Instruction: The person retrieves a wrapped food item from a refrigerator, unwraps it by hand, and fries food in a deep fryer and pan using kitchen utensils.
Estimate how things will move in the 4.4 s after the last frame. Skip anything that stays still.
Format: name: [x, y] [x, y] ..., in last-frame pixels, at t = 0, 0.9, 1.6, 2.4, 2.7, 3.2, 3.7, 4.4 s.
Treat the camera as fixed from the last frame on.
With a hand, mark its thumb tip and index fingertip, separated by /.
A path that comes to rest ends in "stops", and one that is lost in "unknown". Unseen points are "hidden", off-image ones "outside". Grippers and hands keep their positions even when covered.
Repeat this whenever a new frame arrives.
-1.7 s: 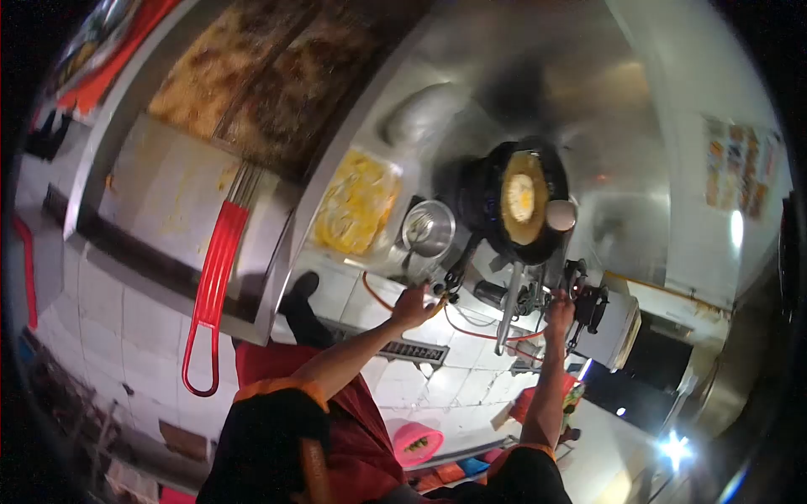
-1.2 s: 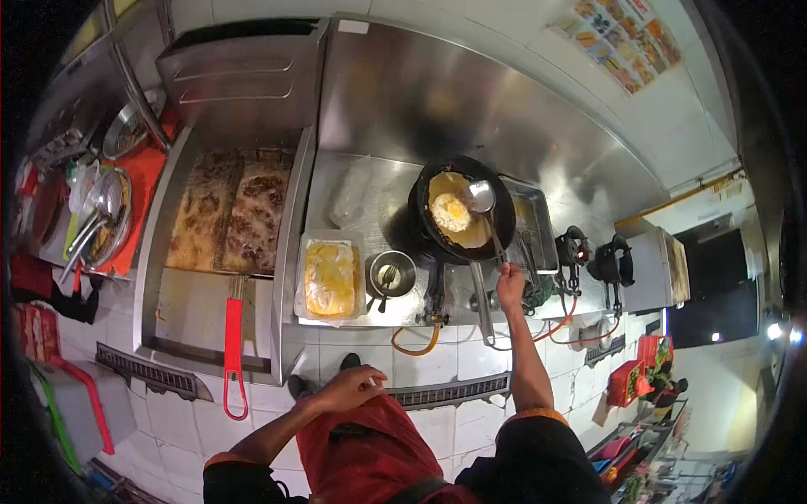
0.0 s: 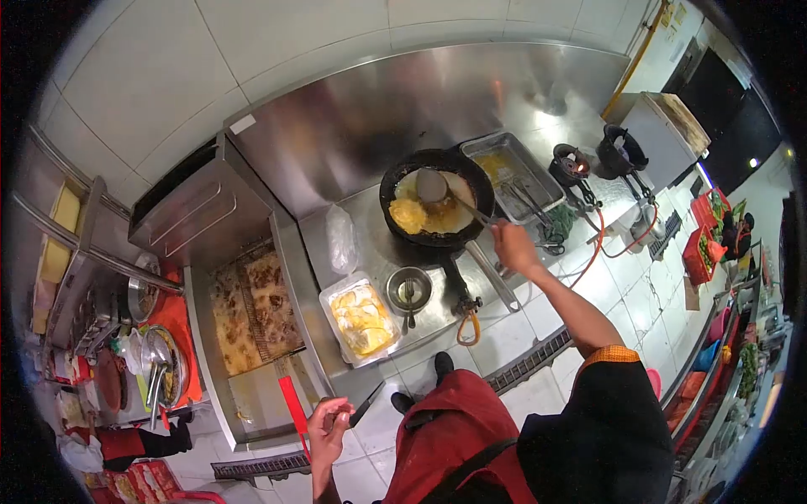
metal wok spatula: [450, 197] [447, 211] [440, 215] [431, 220] [444, 216] [310, 273] [257, 322] [256, 307]
fried egg: [407, 214] [407, 214] [404, 195] [403, 206] [411, 201] [282, 262] [252, 301] [266, 270]
left hand: [347, 413]/[344, 401] [346, 428]/[343, 417] [339, 440]/[333, 430] [353, 435]/[347, 424] [360, 432]/[354, 422] [302, 484]/[296, 475] outside [241, 489]/[242, 484]
right hand: [494, 230]/[498, 230] [489, 229]/[485, 238] [467, 230]/[464, 240] [459, 240]/[460, 247] [479, 237]/[472, 242] [383, 279]/[374, 287] [281, 333]/[287, 326] [282, 316]/[276, 322]

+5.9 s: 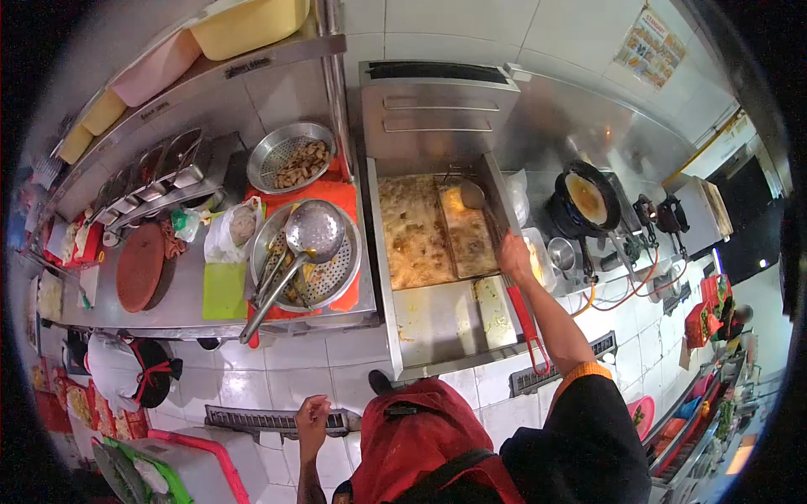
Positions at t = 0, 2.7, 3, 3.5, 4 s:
perforated metal skimmer: [309, 243] [309, 243] [309, 243] [312, 244] [372, 191]
left hand: [326, 405]/[325, 399] [491, 385]/[483, 384] [383, 414]/[366, 413] [265, 333]/[257, 330] [468, 379]/[465, 369]
right hand: [506, 238]/[508, 233] [616, 243]/[619, 240] [606, 184]/[602, 185] [255, 315]/[255, 327] [417, 285]/[406, 294]

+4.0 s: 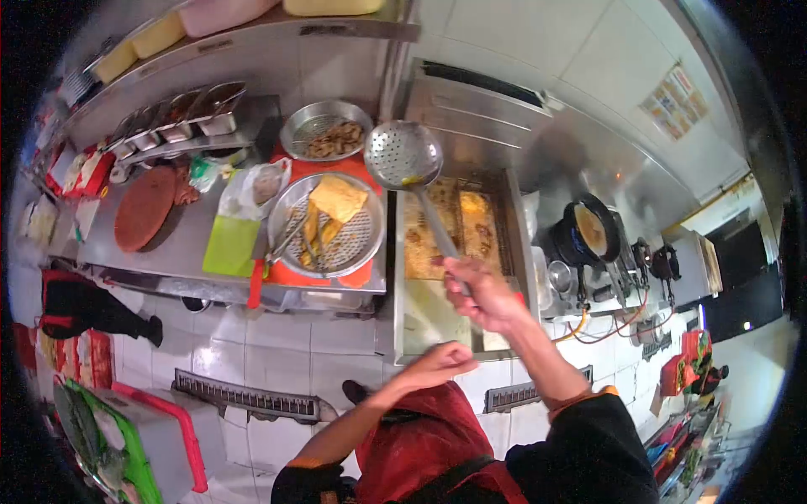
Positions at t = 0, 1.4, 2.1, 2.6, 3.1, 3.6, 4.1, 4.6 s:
perforated metal skimmer: [411, 174] hidden [446, 212] [448, 214] [449, 228] [443, 244] [444, 247] [448, 251]
left hand: [475, 366]/[470, 358] [536, 294]/[531, 308] [467, 347]/[453, 337] [542, 294]/[530, 297] [548, 293]/[527, 285] [545, 295]/[527, 291] [549, 301]/[530, 303] [530, 305]/[515, 315]
right hand: [453, 259]/[440, 267] [466, 208]/[470, 202] [467, 203]/[469, 197] [464, 199]/[473, 191] [461, 209]/[464, 204] [470, 208]/[483, 204] [475, 209]/[484, 213] [496, 224]/[506, 228]

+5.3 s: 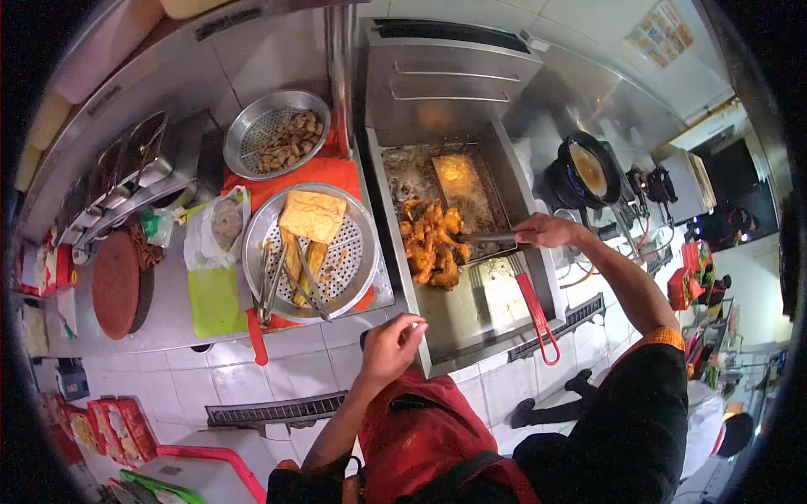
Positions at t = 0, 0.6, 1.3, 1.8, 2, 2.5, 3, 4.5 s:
perforated metal skimmer: [454, 238] [483, 281] [520, 284] [466, 268] [484, 250] [419, 176] [431, 214] [488, 176]
batch of fried chicken pieces: [432, 242] [453, 287] [457, 314] stops
left hand: [425, 329]/[421, 323] [406, 337]/[404, 328] [402, 350]/[401, 347] [340, 331]/[339, 329] [324, 322]/[323, 315] [286, 332]/[285, 327] [313, 320]/[313, 316] [341, 356]/[339, 355]
right hand: [518, 238]/[516, 233] [559, 302]/[551, 286] [579, 362]/[576, 333] [548, 334]/[531, 302] [547, 328]/[540, 289] [446, 219]/[442, 202] [471, 272]/[471, 261] [494, 244]/[503, 220]

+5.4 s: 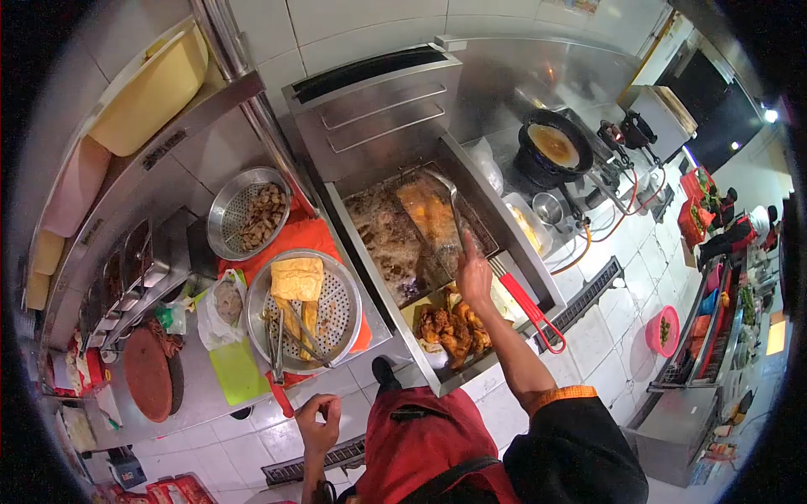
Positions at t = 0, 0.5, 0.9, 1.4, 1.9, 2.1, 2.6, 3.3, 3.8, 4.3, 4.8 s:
fried egg: [424, 205] [424, 208] [425, 201] [423, 208] [426, 214] [424, 212] [447, 209] [439, 202] [436, 210] [333, 281] [328, 312]
perforated metal skimmer: [445, 183] [437, 204] [443, 196] [435, 200] [434, 210] [432, 209] [460, 208] [452, 196] [450, 208] [326, 264] [303, 300]
left hand: [337, 400]/[336, 400] [338, 402]/[337, 402] [338, 404]/[338, 403] [341, 404]/[339, 403] [345, 402]/[342, 402] [344, 404]/[342, 404] [344, 399]/[338, 396] [344, 402]/[338, 398] [338, 403]/[333, 397] [283, 399]/[275, 393] [278, 408]/[271, 403]
right hand: [461, 259]/[468, 236] [461, 249]/[462, 245] [469, 252]/[467, 246] [459, 264]/[464, 252] [454, 278]/[461, 265] [447, 283]/[458, 268] [485, 267]/[483, 261] [476, 261]/[478, 252] [492, 264]/[487, 259] [453, 315]/[444, 304] [418, 354]/[403, 328]

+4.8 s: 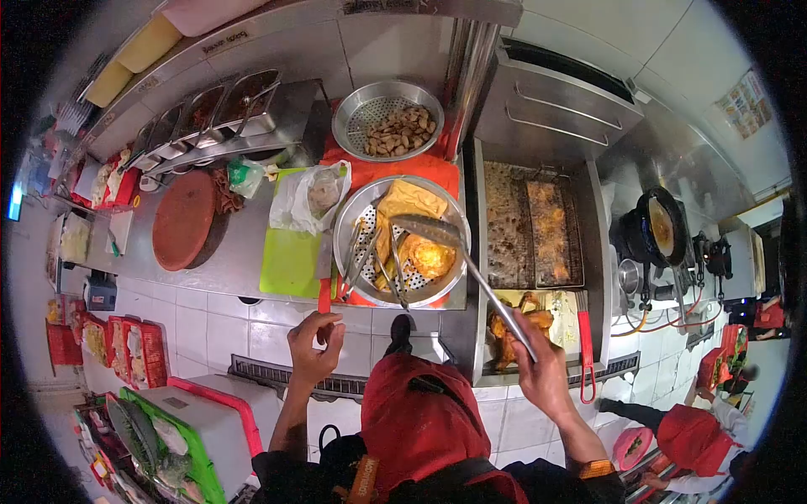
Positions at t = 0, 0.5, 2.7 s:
perforated metal skimmer: [440, 234] [477, 229] hidden
left hand: [341, 326]/[338, 318] [321, 312]/[319, 305] [507, 487]/[503, 487]
right hand: [522, 342]/[523, 313] [545, 323]/[530, 315] [695, 272]/[692, 265]

